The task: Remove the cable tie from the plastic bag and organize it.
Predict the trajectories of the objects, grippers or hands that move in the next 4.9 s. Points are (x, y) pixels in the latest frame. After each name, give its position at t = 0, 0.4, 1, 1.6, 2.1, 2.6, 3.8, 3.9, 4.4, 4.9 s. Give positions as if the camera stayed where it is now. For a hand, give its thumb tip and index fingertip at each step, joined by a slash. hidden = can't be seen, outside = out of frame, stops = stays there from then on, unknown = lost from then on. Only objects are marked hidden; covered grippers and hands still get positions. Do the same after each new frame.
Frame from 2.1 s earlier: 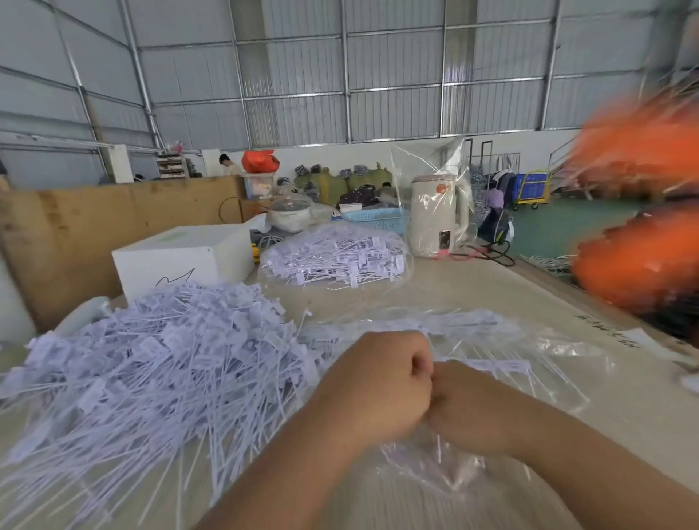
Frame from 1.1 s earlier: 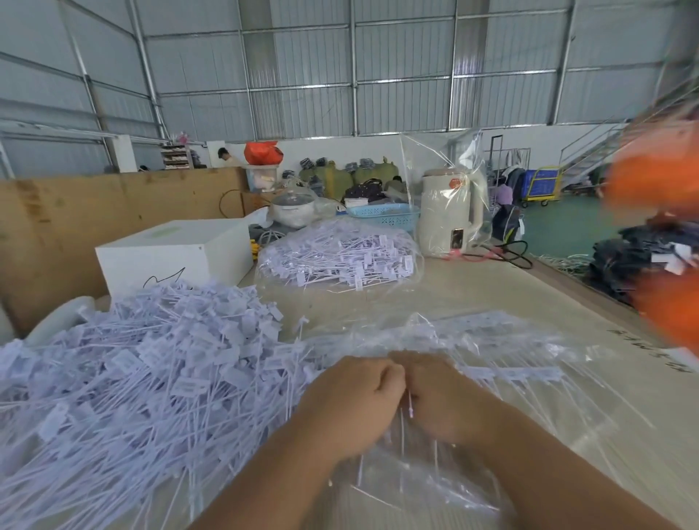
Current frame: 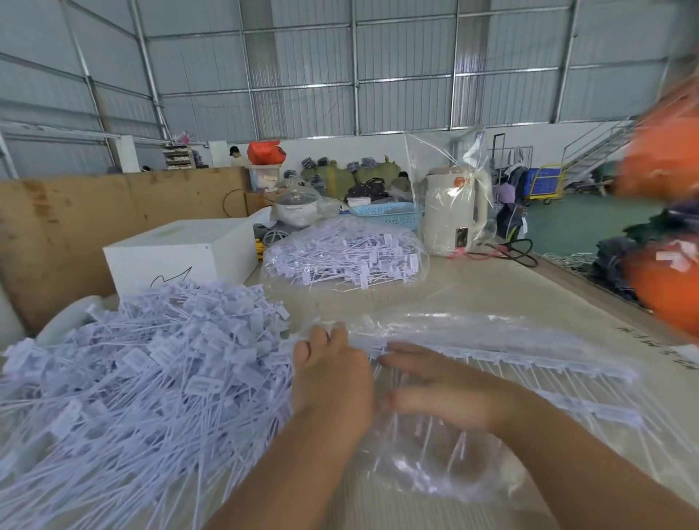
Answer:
clear plastic bag of cable tie strips: (491, 382) (486, 380) (478, 381) (504, 384) (509, 392) (529, 412) (509, 418) stops
bunch of white tag cable ties: hidden hidden hidden (461, 336) (436, 352) (472, 330) (431, 388) (431, 393) (421, 368) (410, 386)
left hand: (361, 380)/(356, 364) (370, 391)/(357, 376) (369, 369)/(367, 350) (375, 325)/(342, 309) (366, 305)/(398, 323) (411, 397)/(398, 361) (385, 370)/(380, 388) (381, 376)/(373, 395) (331, 334)/(343, 352) (409, 367)/(409, 352)
right hand: (376, 403)/(367, 356) (374, 362)/(371, 355) (373, 347)/(374, 318) (412, 341)/(394, 319) (404, 346)/(382, 312) (443, 291)/(427, 264) (388, 389)/(401, 394) (381, 391)/(404, 398) (391, 346)/(414, 377) (379, 382)/(374, 351)

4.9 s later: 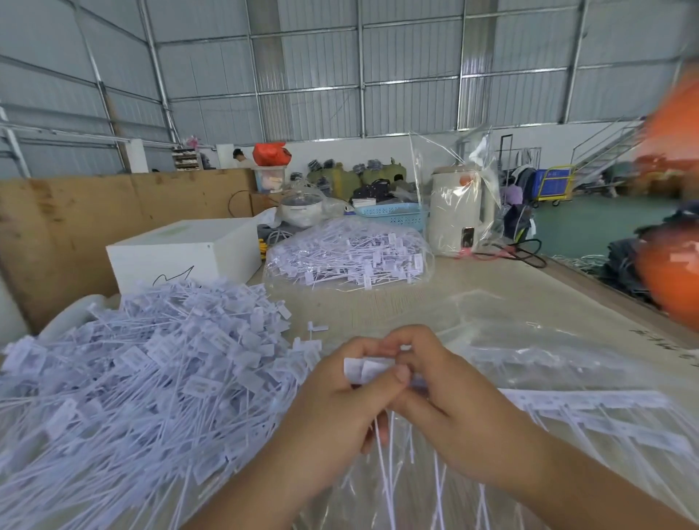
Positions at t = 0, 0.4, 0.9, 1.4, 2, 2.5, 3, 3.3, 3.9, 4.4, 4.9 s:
bunch of white tag cable ties: (410, 388) (411, 395) (407, 363) (401, 387) (389, 380) (394, 391) (383, 372) (399, 396) (384, 371) (396, 386) (382, 367)
left hand: (409, 368)/(409, 353) (401, 366)/(399, 380) (352, 336)/(371, 351) (394, 358)/(400, 370) (358, 333)/(366, 347) (395, 358)/(395, 374) (369, 342)/(379, 347) (415, 366)/(420, 384) (376, 344)/(379, 349) (418, 374)/(415, 370) (378, 352)/(375, 347)
right hand: (377, 384)/(373, 351) (384, 397)/(396, 409) (390, 339)/(409, 357) (372, 395)/(360, 366) (418, 320)/(438, 344) (373, 403)/(362, 358) (423, 322)/(448, 346) (386, 403)/(374, 315) (452, 296)/(469, 330) (387, 402)/(379, 309) (408, 381)/(423, 382)

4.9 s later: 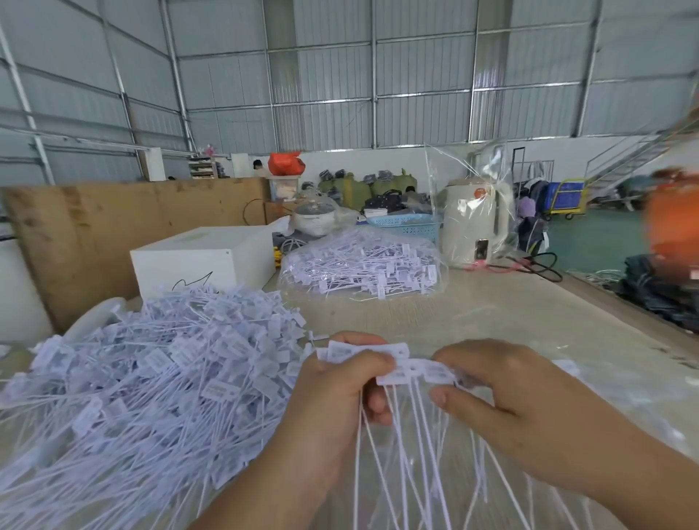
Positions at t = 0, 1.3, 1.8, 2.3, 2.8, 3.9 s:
bunch of white tag cable ties: (404, 377) (405, 383) (409, 390) (405, 394) (332, 377) (388, 369)
left hand: (400, 362)/(398, 357) (413, 354)/(402, 356) (433, 402)/(413, 371) (421, 384)/(403, 365) (337, 346)/(346, 368) (379, 343)/(380, 346)
right hand: (431, 392)/(445, 394) (410, 401)/(407, 369) (401, 409)/(397, 377) (417, 402)/(443, 411) (428, 342)/(475, 373) (412, 366)/(428, 383)

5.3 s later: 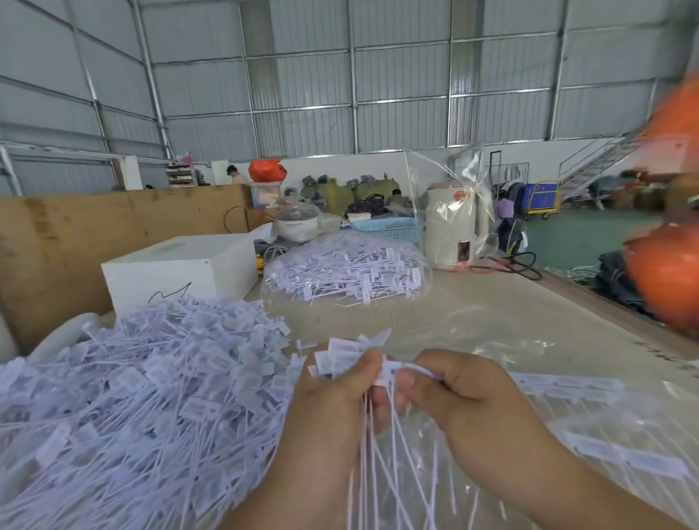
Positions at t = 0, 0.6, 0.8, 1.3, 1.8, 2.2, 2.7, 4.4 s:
clear plastic bag of cable tie strips: (535, 415) (535, 415) (535, 415) (535, 415) (535, 415) (535, 415) (535, 415) (529, 432)
bunch of white tag cable ties: (374, 382) (401, 397) (401, 399) (375, 385) (336, 366) (371, 366) (276, 371) hidden
left hand: (382, 355)/(384, 373) (446, 404)/(421, 366) (442, 433)/(427, 376) (406, 395)/(402, 357) (352, 341)/(326, 314) (401, 372)/(371, 326) (283, 340)/(257, 295) (440, 442)/(419, 450)
right hand: (397, 367)/(405, 408) (411, 348)/(423, 344) (406, 354)/(416, 343) unknown

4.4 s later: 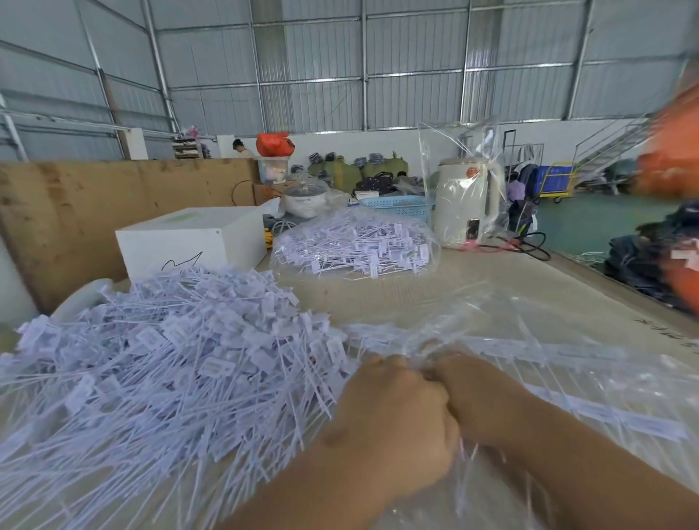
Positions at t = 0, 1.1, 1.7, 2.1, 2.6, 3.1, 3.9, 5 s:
clear plastic bag of cable tie strips: (530, 393) (476, 372) (483, 376) (493, 389) (491, 394) (498, 421) stops
bunch of white tag cable ties: hidden hidden (407, 340) (392, 339) (515, 198) (400, 346) (408, 348) (439, 323)
left hand: (443, 401)/(422, 409) (368, 393)/(366, 368) (368, 383)/(363, 364) (358, 363)/(342, 334) (362, 371)/(375, 354) (371, 290)/(405, 336) (364, 313)/(387, 329) (354, 312)/(372, 315)
right hand: (432, 383)/(418, 384) (374, 358)/(367, 346) (367, 345)/(360, 351) (405, 344)/(388, 332) (530, 194)/(515, 185) (383, 340)/(358, 308) (404, 335)/(410, 342) (439, 283)/(461, 314)

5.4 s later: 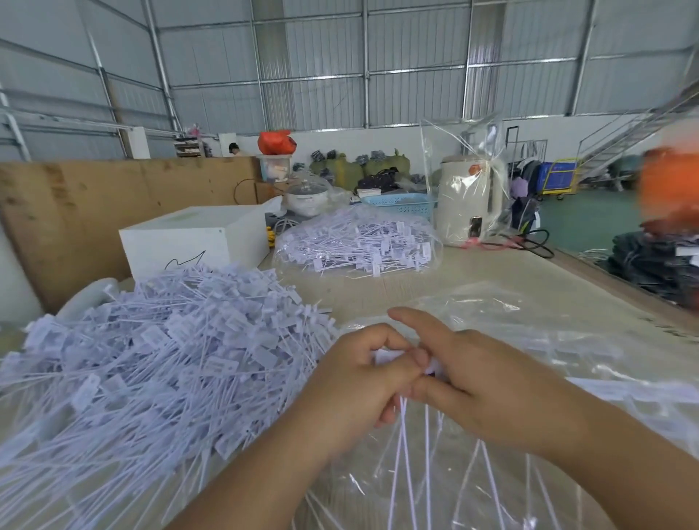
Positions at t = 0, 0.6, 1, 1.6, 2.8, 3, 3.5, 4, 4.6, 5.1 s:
bunch of white tag cable ties: (415, 377) (409, 337) (419, 363) (411, 341) (400, 347) (414, 362) (410, 351) (409, 373) (411, 362) (408, 356)
left hand: (428, 347)/(420, 369) (346, 306)/(350, 321) (404, 306)/(421, 339) (387, 312)/(389, 316) (386, 313)/(398, 311) (428, 315)/(425, 332) (392, 322)/(393, 319) (411, 320)/(421, 331) (407, 326)/(406, 326) (408, 337)/(405, 324)
right hand: (391, 384)/(378, 312) (438, 292)/(481, 327) (407, 352)/(440, 361) (417, 311)/(446, 335) (412, 335)/(432, 352) (405, 345)/(393, 321) (436, 295)/(469, 335) (408, 341)/(387, 283) (405, 346)/(438, 374) (388, 369)/(403, 265)

